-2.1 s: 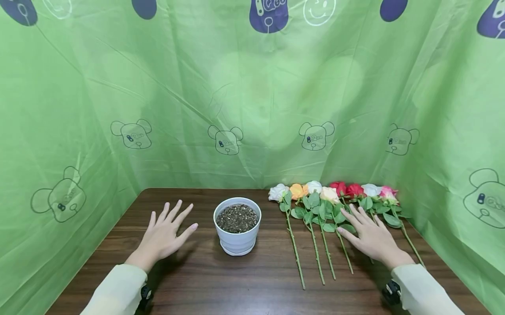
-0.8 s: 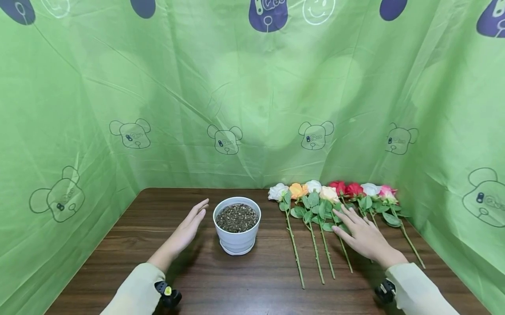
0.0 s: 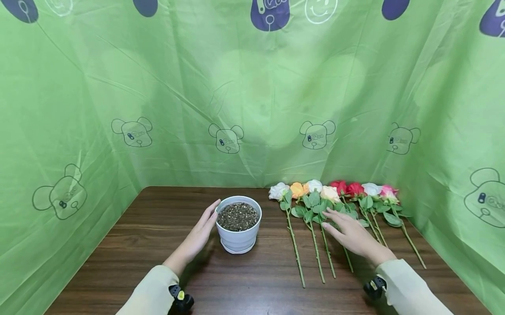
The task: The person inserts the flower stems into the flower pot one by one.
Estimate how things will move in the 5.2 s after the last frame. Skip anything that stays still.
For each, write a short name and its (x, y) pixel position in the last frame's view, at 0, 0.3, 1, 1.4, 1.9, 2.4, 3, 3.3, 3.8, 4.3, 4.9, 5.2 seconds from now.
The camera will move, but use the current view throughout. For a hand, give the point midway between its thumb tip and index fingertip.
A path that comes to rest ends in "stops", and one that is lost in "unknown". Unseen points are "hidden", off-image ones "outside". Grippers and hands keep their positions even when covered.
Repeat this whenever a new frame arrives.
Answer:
pale pink rose: (290, 222) (290, 222) (290, 222) (289, 222) (288, 222) (289, 210) (284, 185) (278, 175) (264, 157) (247, 154) (231, 160) (230, 164)
right hand: (323, 220) (315, 221) (294, 235) (290, 236) (290, 238) (289, 226) (283, 208) (276, 197) (261, 181) (242, 178) (225, 182) (224, 183)

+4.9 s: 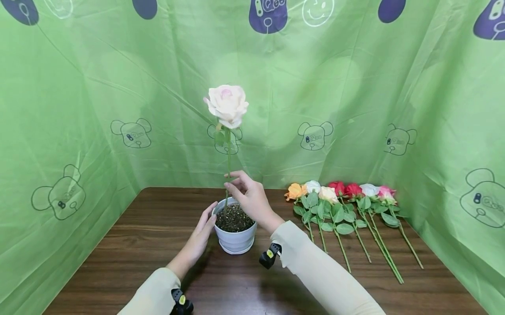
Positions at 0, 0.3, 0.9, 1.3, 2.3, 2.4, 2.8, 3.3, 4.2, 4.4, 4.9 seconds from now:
pale pink rose: (229, 161) (229, 164) (224, 168) (225, 170) (222, 175) (222, 175) (225, 176) (222, 176) stops
right hand: (223, 182) (222, 184) (219, 188) (220, 192) (222, 200) (222, 201) (222, 202) (221, 204) (220, 199) (221, 196) (240, 198)

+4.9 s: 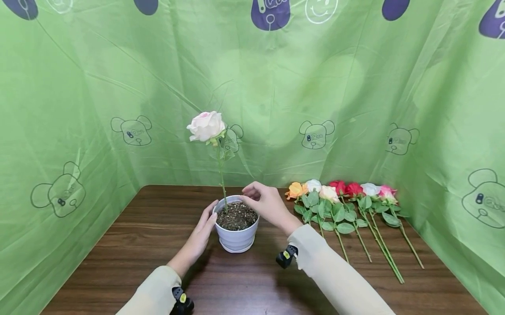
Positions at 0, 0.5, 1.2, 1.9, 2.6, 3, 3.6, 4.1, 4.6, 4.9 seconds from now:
orange rose: (309, 221) (309, 221) (309, 221) (309, 224) (305, 219) (303, 203) (298, 181) (286, 163) (272, 151) (259, 147)
right hand: (241, 196) (274, 206) (307, 228) (311, 243) (309, 238) (306, 226) (296, 205) (283, 192) (264, 176) (254, 171)

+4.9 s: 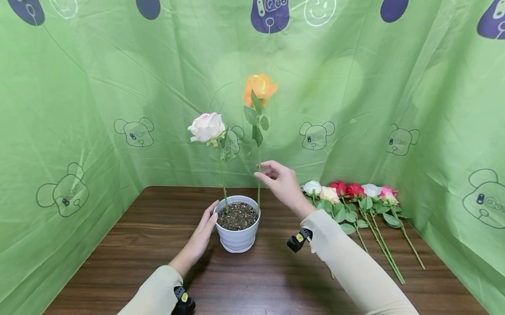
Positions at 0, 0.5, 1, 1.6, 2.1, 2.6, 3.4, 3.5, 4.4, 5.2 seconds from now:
orange rose: (259, 147) (244, 151) (237, 157) (233, 164) (232, 168) (230, 170) stops
right hand: (254, 172) (239, 175) (233, 180) (230, 186) (230, 189) (229, 194) (228, 196) (229, 196) (231, 199) (228, 200)

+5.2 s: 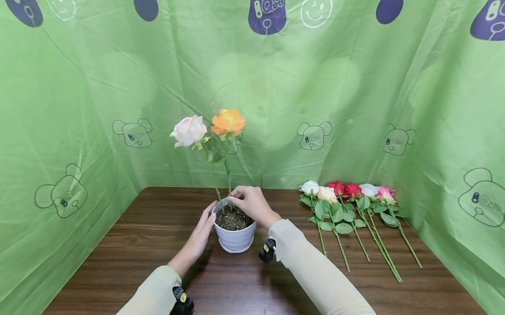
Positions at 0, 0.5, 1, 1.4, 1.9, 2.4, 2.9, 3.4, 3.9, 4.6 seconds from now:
right hand: (226, 200) (227, 198) (229, 195) (233, 193) (245, 195) (264, 197) (286, 206) (303, 219) (316, 231) (319, 237)

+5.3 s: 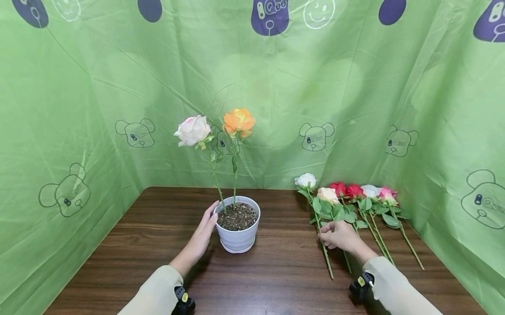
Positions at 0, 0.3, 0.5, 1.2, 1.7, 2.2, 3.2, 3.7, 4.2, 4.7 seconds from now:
white rose: (317, 218) (315, 212) (316, 205) (309, 188) (297, 169) (281, 153) (257, 152) (254, 156) (251, 162) (252, 166)
right hand: (320, 237) (320, 232) (318, 227) (306, 214) (291, 199) (275, 182) (250, 177) (246, 179) (243, 186) (243, 191)

